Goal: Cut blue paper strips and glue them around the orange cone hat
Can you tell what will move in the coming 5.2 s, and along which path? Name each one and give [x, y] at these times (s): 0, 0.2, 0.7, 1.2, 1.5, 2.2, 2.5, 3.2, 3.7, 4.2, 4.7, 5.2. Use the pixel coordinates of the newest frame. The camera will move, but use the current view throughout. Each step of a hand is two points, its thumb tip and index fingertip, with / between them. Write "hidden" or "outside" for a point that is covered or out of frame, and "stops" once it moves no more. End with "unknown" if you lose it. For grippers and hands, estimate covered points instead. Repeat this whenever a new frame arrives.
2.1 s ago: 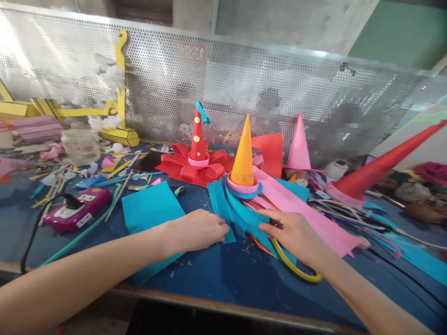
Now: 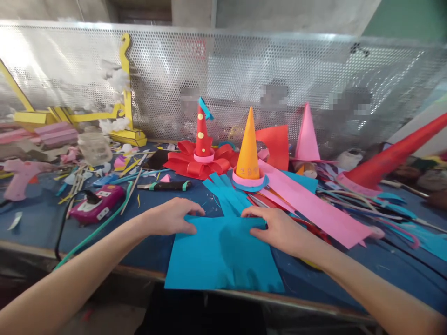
large blue paper sheet: [223, 253] [231, 257] [227, 261] [227, 267] [226, 267] [225, 267] [225, 265] [226, 265] [230, 270] [233, 267] [230, 267] [229, 260]
left hand: [195, 229]/[204, 218] [207, 229]/[212, 223] [204, 226]/[205, 225] [197, 230]/[208, 229] [196, 232]/[208, 230] [196, 225]/[209, 230] [200, 226]/[210, 228] [206, 230]/[211, 232] [210, 244]/[216, 236] [221, 249]/[225, 231] [206, 257]/[206, 234] [197, 253]/[195, 220]
right hand: [255, 230]/[240, 218] [243, 230]/[235, 216] [246, 231]/[242, 230] [258, 238]/[244, 233] [258, 242]/[244, 235] [250, 230]/[239, 232] [252, 228]/[241, 233] [252, 233]/[239, 233] [252, 236]/[237, 229] [247, 238]/[231, 226] [271, 249]/[250, 237] [269, 235]/[253, 231]

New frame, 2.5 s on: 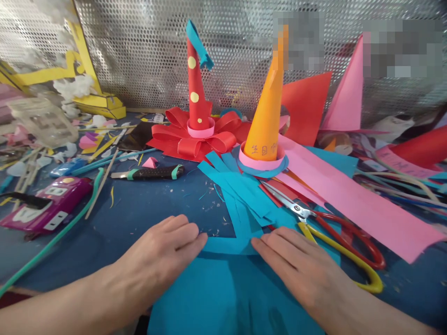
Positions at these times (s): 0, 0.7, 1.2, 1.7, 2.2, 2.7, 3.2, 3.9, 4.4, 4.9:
large blue paper sheet: [230, 290] [231, 285] [238, 293] [242, 291] [237, 290] [237, 288] [240, 308] [259, 319] [223, 254] [234, 194]
left hand: [193, 242]/[209, 239] [201, 251]/[211, 246] [208, 266]/[218, 249] [225, 273]/[230, 242] [204, 289]/[202, 251] [191, 276]/[185, 233] [190, 261]/[201, 240] [238, 202]/[228, 203] [185, 156]/[183, 180] [107, 119]/[201, 145]
right hand: [277, 253]/[254, 245] [273, 255]/[251, 244] [273, 258]/[247, 239] [265, 258]/[239, 236] [300, 273]/[265, 247] [302, 260]/[274, 247] [245, 254]/[236, 253] [229, 224]/[254, 229] [288, 244]/[294, 243] [289, 218]/[275, 213]

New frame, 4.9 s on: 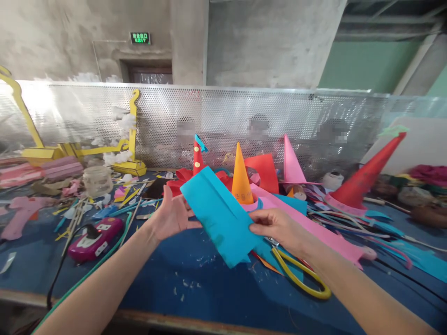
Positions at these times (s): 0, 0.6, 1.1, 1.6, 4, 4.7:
large blue paper sheet: [221, 216] [196, 182] [201, 200] [207, 204] [178, 190] [193, 197]
scissors with yellow and red handles: [285, 255] [285, 255] [284, 250] [307, 233] hidden [287, 260]
left hand: [175, 183]/[204, 192] [201, 185]/[201, 177] [206, 202]/[205, 195] [210, 205]/[208, 196] [191, 188]/[182, 183] [204, 197]/[199, 190]
right hand: [248, 227]/[244, 229] [260, 211]/[254, 211] [303, 265]/[283, 245] [289, 240]/[282, 223] unknown

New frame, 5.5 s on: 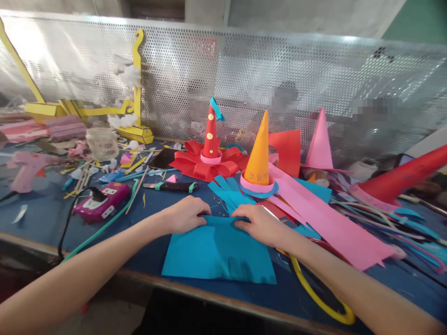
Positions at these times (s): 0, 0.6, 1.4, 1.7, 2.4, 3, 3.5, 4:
large blue paper sheet: [219, 249] [218, 251] [219, 254] [217, 253] [217, 252] [218, 251] [219, 260] [219, 271]
left hand: [204, 220]/[209, 222] [201, 222]/[206, 225] [202, 229]/[202, 231] [201, 228]/[206, 227] [190, 232]/[203, 225] [177, 235]/[192, 230] [173, 233]/[182, 231] [169, 230]/[181, 230]
right hand: [236, 223]/[229, 223] [232, 225]/[228, 228] [235, 228]/[227, 230] [237, 227]/[222, 222] [241, 228]/[228, 222] [264, 234]/[247, 226] [264, 228]/[247, 227] [239, 245]/[237, 240]

